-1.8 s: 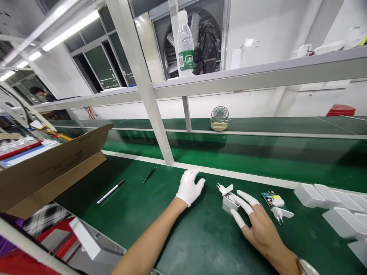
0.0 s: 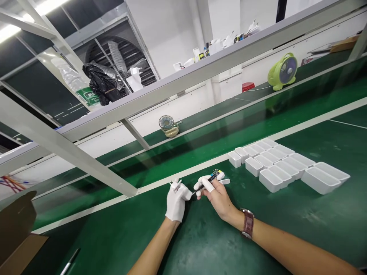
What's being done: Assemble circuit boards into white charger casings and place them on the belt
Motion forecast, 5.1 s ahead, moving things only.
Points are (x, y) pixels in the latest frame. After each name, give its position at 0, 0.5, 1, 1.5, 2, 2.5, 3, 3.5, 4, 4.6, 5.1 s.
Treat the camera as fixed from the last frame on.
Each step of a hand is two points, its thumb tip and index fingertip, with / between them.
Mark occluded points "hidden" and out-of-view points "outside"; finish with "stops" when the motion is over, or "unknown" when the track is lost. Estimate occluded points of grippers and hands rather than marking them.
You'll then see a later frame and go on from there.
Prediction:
black tweezers: (205, 184) (193, 207) (187, 215) (189, 212) (184, 218) (185, 218) (186, 219) (186, 221) (187, 221) (187, 223) (185, 218)
white charger with plug cap: (182, 190) (173, 209) (178, 214) (182, 215) (183, 215) (186, 217) (187, 217) (187, 220) (187, 218) (188, 219) (186, 217)
left hand: (186, 185)/(179, 181) (167, 197)/(169, 197) (170, 200)/(178, 202) (173, 200)/(181, 203) (175, 200)/(181, 203) (179, 201)/(185, 205) (180, 201)/(186, 206) (179, 203)/(185, 207) (179, 203)/(186, 208) (179, 203)/(183, 209) (177, 202)/(181, 209)
right hand: (203, 180)/(199, 182) (189, 209)/(191, 207) (191, 220)/(186, 215) (193, 221)/(188, 216) (193, 224)/(182, 220) (194, 222)/(184, 221) (195, 224)/(184, 223) (195, 228)/(182, 223) (195, 227)/(183, 224) (194, 229)/(183, 226) (191, 225)/(184, 222)

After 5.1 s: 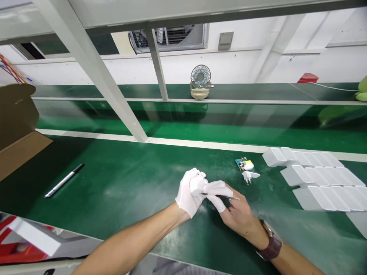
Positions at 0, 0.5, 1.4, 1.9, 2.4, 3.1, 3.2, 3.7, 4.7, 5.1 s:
black tweezers: (220, 196) (229, 195) (223, 200) (222, 202) (223, 197) (224, 199) (223, 198) (219, 199) (223, 195) (208, 198)
white charger with plug cap: (198, 185) (196, 183) (199, 185) (198, 186) (197, 183) (199, 183) (199, 183) (196, 184) (192, 175) (190, 155)
left hand: (196, 169)/(199, 177) (194, 166)/(197, 173) (197, 168)/(204, 178) (197, 170)/(202, 179) (197, 171)/(201, 178) (198, 171)/(204, 180) (197, 171)/(203, 180) (199, 170)/(201, 180) (188, 161)/(198, 169) (195, 155)/(186, 147)
right hand: (213, 199)/(207, 194) (219, 196)/(216, 192) (214, 203)/(209, 197) (214, 204)/(207, 199) (215, 199)/(207, 194) (215, 201)/(209, 194) (214, 201)/(208, 195) (210, 199)/(203, 195) (217, 195)/(212, 183) (207, 193)/(198, 184)

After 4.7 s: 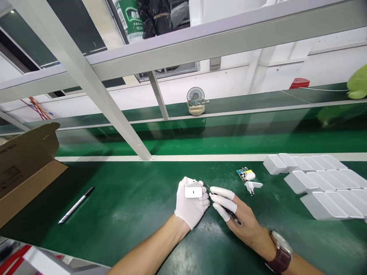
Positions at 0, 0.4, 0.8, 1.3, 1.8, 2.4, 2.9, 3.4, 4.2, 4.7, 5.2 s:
black tweezers: (226, 209) (213, 214) (214, 205) (215, 196) (186, 187) (128, 179) (127, 175) (125, 175) stops
white charger with plug cap: (193, 190) (192, 171) (189, 140) (80, 145) stops
white charger casing: (274, 164) (274, 164) (274, 164) (274, 164) (274, 164) (274, 164) (274, 164) (274, 164) (274, 164) (258, 157) (194, 177)
left hand: (190, 176)/(200, 184) (197, 170)/(188, 162) (193, 145)/(185, 135) (202, 171)/(197, 165) (182, 188)/(183, 186) (130, 179)/(128, 176) (124, 181)/(129, 175) (122, 181)/(127, 175) (150, 171)/(153, 162) (210, 183)/(212, 168) (200, 178)/(200, 169)
right hand: (221, 209)/(213, 196) (212, 207)/(202, 199) (209, 205)/(204, 193) (226, 197)/(215, 182) (221, 197)/(213, 185) (220, 203)/(210, 191) (222, 208)/(210, 197) (223, 210)/(217, 209) (248, 178)/(240, 167) (264, 167)/(257, 169) (246, 154)/(242, 145)

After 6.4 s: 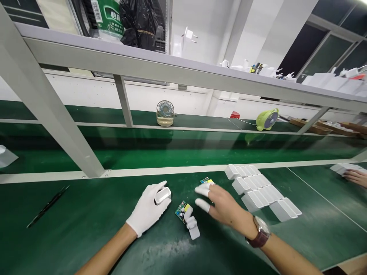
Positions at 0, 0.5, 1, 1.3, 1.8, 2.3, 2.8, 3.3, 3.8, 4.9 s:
white charger casing: (162, 196) (166, 198) (166, 198) (165, 197) (167, 205) (170, 209) (170, 213) (171, 214) (170, 214) (172, 212)
left hand: (167, 198)/(166, 183) (171, 210)/(169, 184) (173, 210)/(170, 189) (173, 206)/(169, 187) (171, 214)/(171, 191) (175, 222)/(173, 192) (178, 227)/(173, 195) (179, 225)/(174, 197) (180, 222)/(175, 197) (177, 214)/(177, 195)
right hand: (199, 204)/(196, 192) (194, 205)/(195, 191) (193, 218)/(193, 214) (195, 214)/(190, 205) (195, 211)/(190, 197) (193, 217)/(189, 208) (190, 220)/(185, 212) (189, 222)/(184, 213) (189, 221)/(183, 212) (191, 219)/(185, 209)

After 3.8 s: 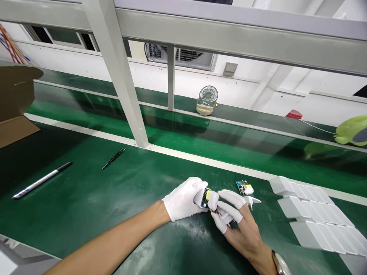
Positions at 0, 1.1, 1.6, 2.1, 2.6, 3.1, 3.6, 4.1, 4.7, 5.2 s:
white charger casing: (200, 198) (204, 196) (203, 196) (202, 198) (204, 193) (208, 189) (209, 195) (209, 197) (207, 199) (201, 197)
circuit board with plug cap: (210, 199) (213, 198) (212, 198) (210, 199) (209, 194) (203, 187) (205, 194) (206, 197) (204, 197) (201, 196)
left hand: (209, 209)/(210, 185) (207, 201)/(213, 184) (206, 200)/(212, 184) (207, 200)/(211, 185) (208, 200)/(213, 183) (208, 196)/(207, 183) (207, 192)/(203, 174) (209, 195)/(207, 179) (209, 211)/(210, 182) (211, 212)/(210, 191)
right hand: (220, 213)/(218, 203) (223, 212)/(222, 201) (222, 213)/(220, 202) (220, 213)/(217, 204) (215, 211)/(218, 192) (215, 210)/(216, 193) (219, 211)/(213, 198) (217, 212)/(211, 203) (212, 212)/(206, 200) (212, 212)/(206, 201)

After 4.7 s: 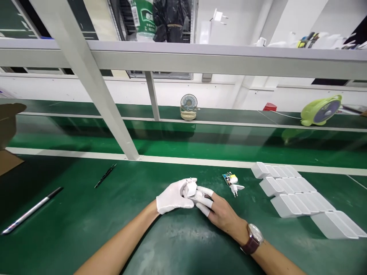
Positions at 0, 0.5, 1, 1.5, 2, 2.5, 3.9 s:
white charger casing: (195, 196) (190, 195) (204, 181) (197, 193) (200, 192) (200, 193) (195, 196)
circuit board with plug cap: (194, 194) (190, 195) (208, 175) (197, 192) (200, 191) (200, 192) (195, 196)
left hand: (195, 204)/(197, 180) (198, 205)/(198, 188) (182, 184)/(181, 169) (194, 190)/(192, 175) (195, 190)/(191, 176) (194, 191)/(192, 177) (197, 202)/(196, 186)
right hand: (201, 206)/(194, 196) (201, 206)/(194, 197) (214, 191)/(210, 182) (202, 201)/(196, 191) (203, 201)/(202, 188) (202, 201)/(201, 188) (203, 201)/(199, 190)

